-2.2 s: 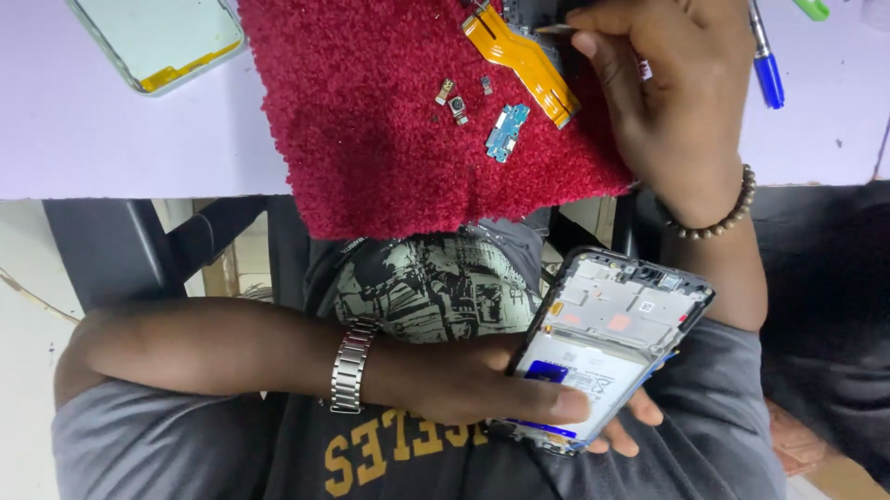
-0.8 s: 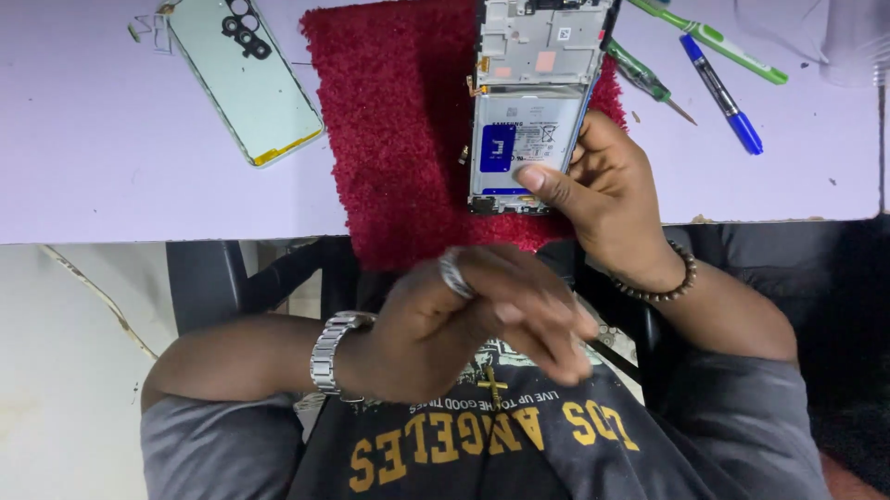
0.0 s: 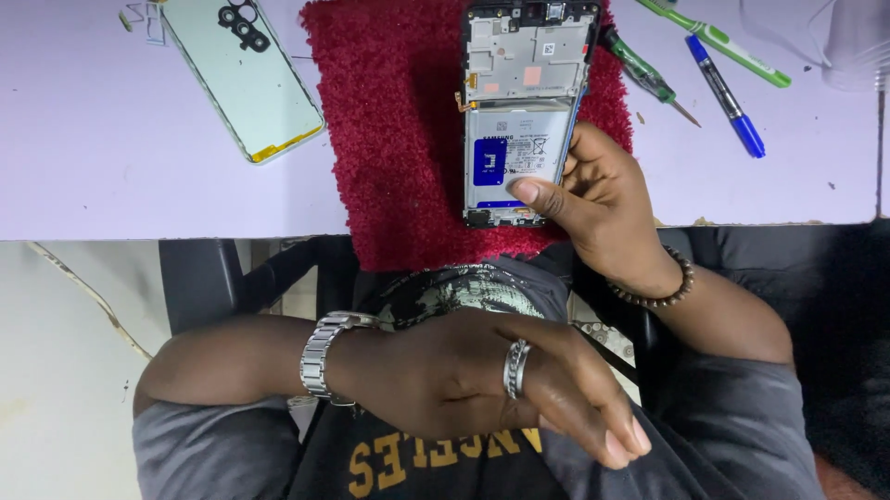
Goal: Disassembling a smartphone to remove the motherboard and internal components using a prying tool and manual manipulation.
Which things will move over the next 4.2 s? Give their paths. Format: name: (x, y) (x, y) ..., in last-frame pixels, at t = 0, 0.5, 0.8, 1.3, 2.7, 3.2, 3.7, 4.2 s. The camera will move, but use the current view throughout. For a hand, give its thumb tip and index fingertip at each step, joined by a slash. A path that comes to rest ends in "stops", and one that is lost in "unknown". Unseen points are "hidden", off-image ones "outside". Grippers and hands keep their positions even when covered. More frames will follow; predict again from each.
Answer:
opened smartphone chassis with battery: (526, 112) (525, 118) (522, 117) (559, 96) (532, 103) (369, 80) (348, 82) (387, 78)
flat metal prying blade: hidden hidden hidden hidden hidden (538, 112) (526, 117) (560, 130)
small speaker module: (478, 217) (477, 220) (475, 220) (491, 192) (489, 228) (423, 180) (400, 179) (455, 169)
left hand: (527, 410)/(610, 452) (533, 444)/(596, 435) (554, 406)/(627, 361) (457, 106)/(434, 61) (471, 137)/(497, 93) (361, 83)/(459, 38) (320, 63)/(434, 43) (428, 99)/(434, 31)
right hand: (517, 186)/(518, 140) (515, 189)/(519, 149) (515, 187)/(516, 145) (531, 175)/(554, 145) (541, 183)/(534, 141) (613, 95)/(614, 83) (532, 124)/(541, 104) (582, 125)/(590, 127)

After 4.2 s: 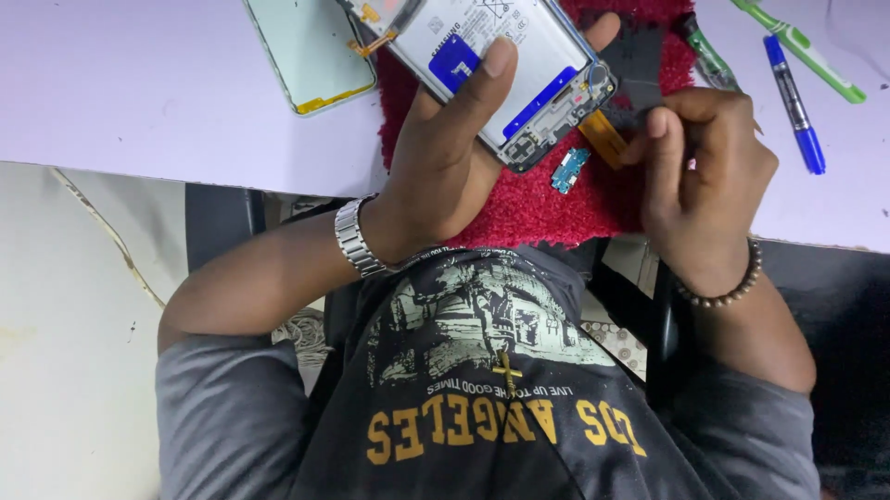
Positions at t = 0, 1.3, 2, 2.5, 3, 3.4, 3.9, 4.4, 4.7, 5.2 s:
opened smartphone chassis with battery: (466, 42) (439, 128) (428, 77) (420, 155) (517, 115) (576, 178) (516, 134) (507, 123) (501, 127) (502, 115)
flat metal prying blade: (637, 121) (561, 194) (562, 192) (564, 201) (673, 136) (707, 80) (708, 26) (632, 98) (615, 105) (613, 102)
small speaker module: (520, 149) hidden (534, 161) hidden hidden hidden (603, 129) (588, 117) (585, 119) (590, 105)
left hand: (512, 68)/outside (440, 127)/(469, 142) (489, 116)/(525, 52) (440, 138)/(516, 121) (546, 251)/(518, 233) (602, 83)/(618, 98) (561, 137)/(551, 103) (555, 117)/(536, 98) (541, 119)/(546, 84) (557, 101)/(556, 70)
right hand: (658, 118)/(662, 122) (560, 207)/(578, 207) (566, 207)/(578, 200) (571, 204)/(571, 203) (675, 144)/(661, 139) (720, 74)/(697, 74) (688, 53)/(686, 55) (633, 123)/(635, 105) (618, 132)/(622, 122) (610, 132)/(616, 130)

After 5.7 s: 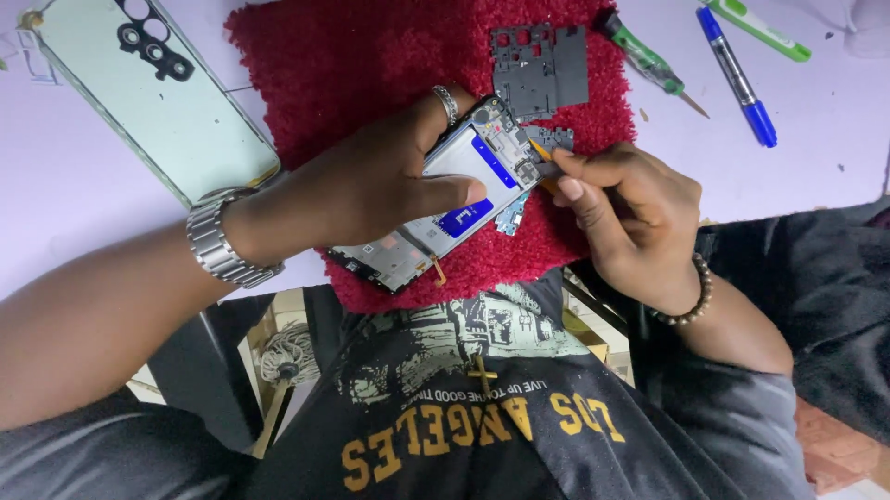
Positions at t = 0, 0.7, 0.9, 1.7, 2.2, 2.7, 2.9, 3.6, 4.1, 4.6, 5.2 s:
opened smartphone chassis with battery: (434, 193) (438, 195) (437, 194) (452, 189) (453, 187) (446, 186) (446, 183) (462, 197) (489, 229) stops
flat metal prying blade: (553, 168) (557, 169) (553, 173) (579, 176) (572, 176) (557, 169) (565, 167) (608, 236) (601, 278) (597, 241) (617, 237)
small speaker module: (527, 172) (530, 176) (529, 173) (538, 172) (538, 169) (531, 160) (533, 159) (539, 192) (566, 227) (565, 225) (569, 218)
left hand: (483, 192)/(482, 109) (485, 194)/(491, 120) (487, 195)/(490, 128) (490, 191)/(493, 114) (490, 190)/(499, 117) (483, 183)/(480, 98) (485, 186)/(484, 102) (468, 216)/(482, 142) (478, 256)/(505, 179) (483, 257)/(509, 176) (485, 254)/(508, 168)
right hand: (569, 182)/(560, 164) (576, 170)/(564, 153) (557, 184)/(566, 185) (594, 182)/(584, 162) (582, 185)/(580, 184) (566, 180)/(572, 193) (581, 169)/(572, 161) (609, 259)/(649, 221) (597, 276)/(622, 293) (593, 257)/(618, 249) (606, 242)/(626, 241)

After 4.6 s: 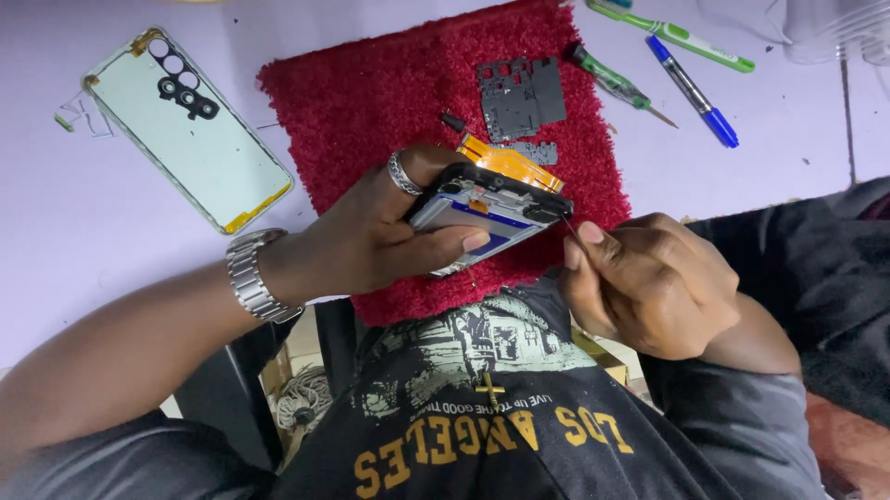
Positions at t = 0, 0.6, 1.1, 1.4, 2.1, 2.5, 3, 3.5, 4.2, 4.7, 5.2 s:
opened smartphone chassis with battery: (473, 222) (478, 222) (469, 215) (468, 214) (467, 211) (468, 210) (468, 212) (466, 214) (463, 207) stops
flat metal prying blade: (572, 229) (587, 221) (580, 203) (578, 201) (575, 197) (575, 197) (575, 199) (575, 203) (573, 187) (579, 190) (570, 181)
small speaker module: (540, 212) (542, 206) (535, 197) (534, 195) (531, 195) (531, 194) (531, 198) (531, 204) (528, 186) (528, 176) (531, 176)
left hand: (470, 247)/(487, 175) (472, 244)/(486, 169) (467, 237)/(480, 165) (466, 238)/(476, 165) (465, 233)/(473, 166) (462, 235)/(471, 166) (462, 237)/(471, 165) (460, 241)/(471, 172) (461, 228)/(466, 156) (466, 218)/(466, 148) (469, 212)/(471, 143)
right hand: (570, 244)/(590, 233) (578, 225)/(595, 224) (579, 209)/(592, 213) (581, 209)/(592, 210) (582, 206)/(591, 204) (581, 207)/(591, 205) (585, 207)/(592, 208) (584, 210)/(591, 209) (577, 192)/(580, 191) (574, 196)/(589, 196) (568, 191)/(578, 193)

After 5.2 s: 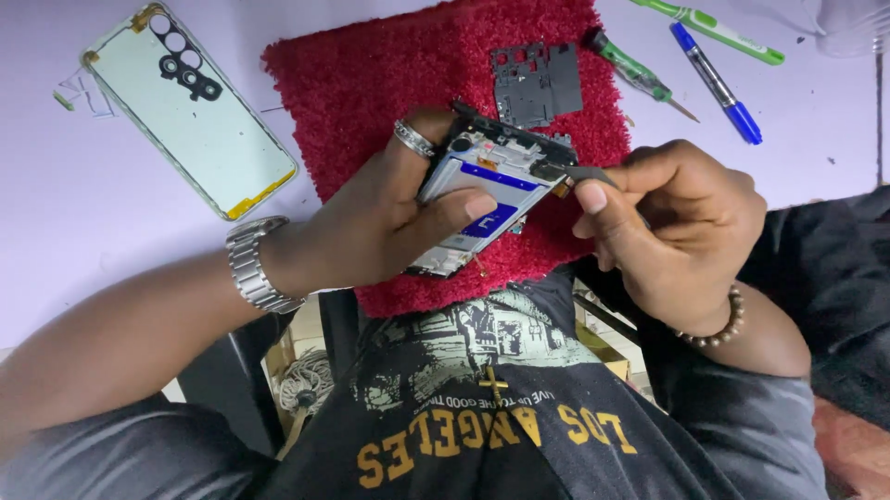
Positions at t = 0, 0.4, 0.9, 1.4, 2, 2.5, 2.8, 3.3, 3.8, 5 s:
opened smartphone chassis with battery: (477, 199) (446, 186) (439, 205) (457, 207) (459, 208) (441, 194) (429, 196) (434, 196) (439, 191) (435, 205)
flat metal prying blade: (590, 176) (556, 163) (555, 198) (556, 213) (582, 95) (587, 107) stops
small speaker module: (548, 171) (518, 157) (514, 187) (531, 202) (518, 209) (519, 172) (508, 170) (508, 167) (508, 169) (505, 220)
left hand: (482, 206)/(486, 133) (484, 175)/(471, 118) (491, 209)/(505, 108) (480, 206)/(509, 201) (480, 214)/(508, 213) (477, 180)/(503, 177) (479, 179)/(499, 149) (476, 176)/(500, 122) (480, 182)/(495, 128) (484, 196)/(496, 145)
right hand: (587, 187)/(596, 189) (558, 177)/(566, 171) (552, 209)/(566, 197) (549, 225)/(570, 212) (598, 97)/(590, 82) (547, 188)/(561, 170) (509, 178)/(531, 170) (516, 186)/(528, 198) (517, 190)/(521, 191) (508, 236)/(519, 232)

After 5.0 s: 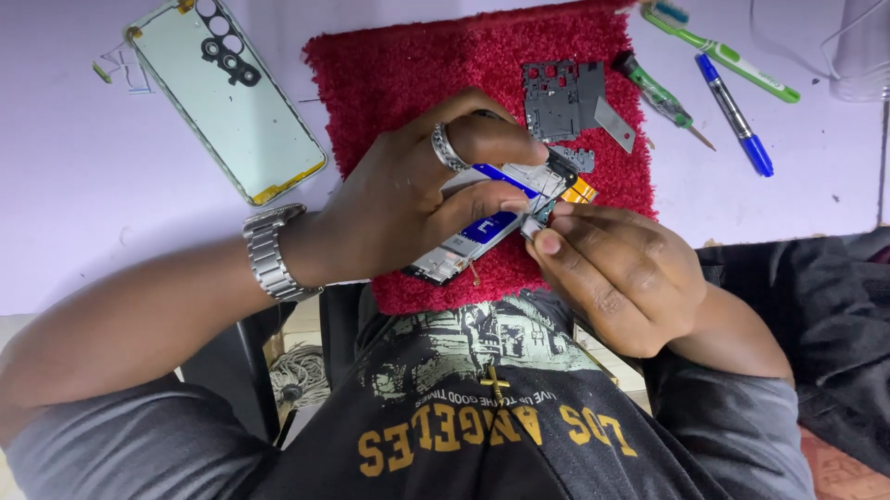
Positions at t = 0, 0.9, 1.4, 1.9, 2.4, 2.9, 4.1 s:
opened smartphone chassis with battery: (480, 204) (457, 213) (437, 239) (427, 240) stops
small speaker module: (535, 225) (646, 264) (552, 246) (529, 244) (537, 243) (561, 226) (630, 150)
left hand: (519, 200)/(538, 152) (506, 163)/(511, 114) (494, 204)/(492, 176) (527, 215)/(529, 214) (500, 182)/(495, 199) (413, 64)/(446, 79) (464, 120)/(470, 120)
right hand: (536, 241)/(550, 238) (640, 266)/(665, 279) (571, 243)/(565, 253) (552, 242)/(542, 249) (559, 242)/(558, 248) (572, 222)/(575, 237) (654, 155)/(642, 157)

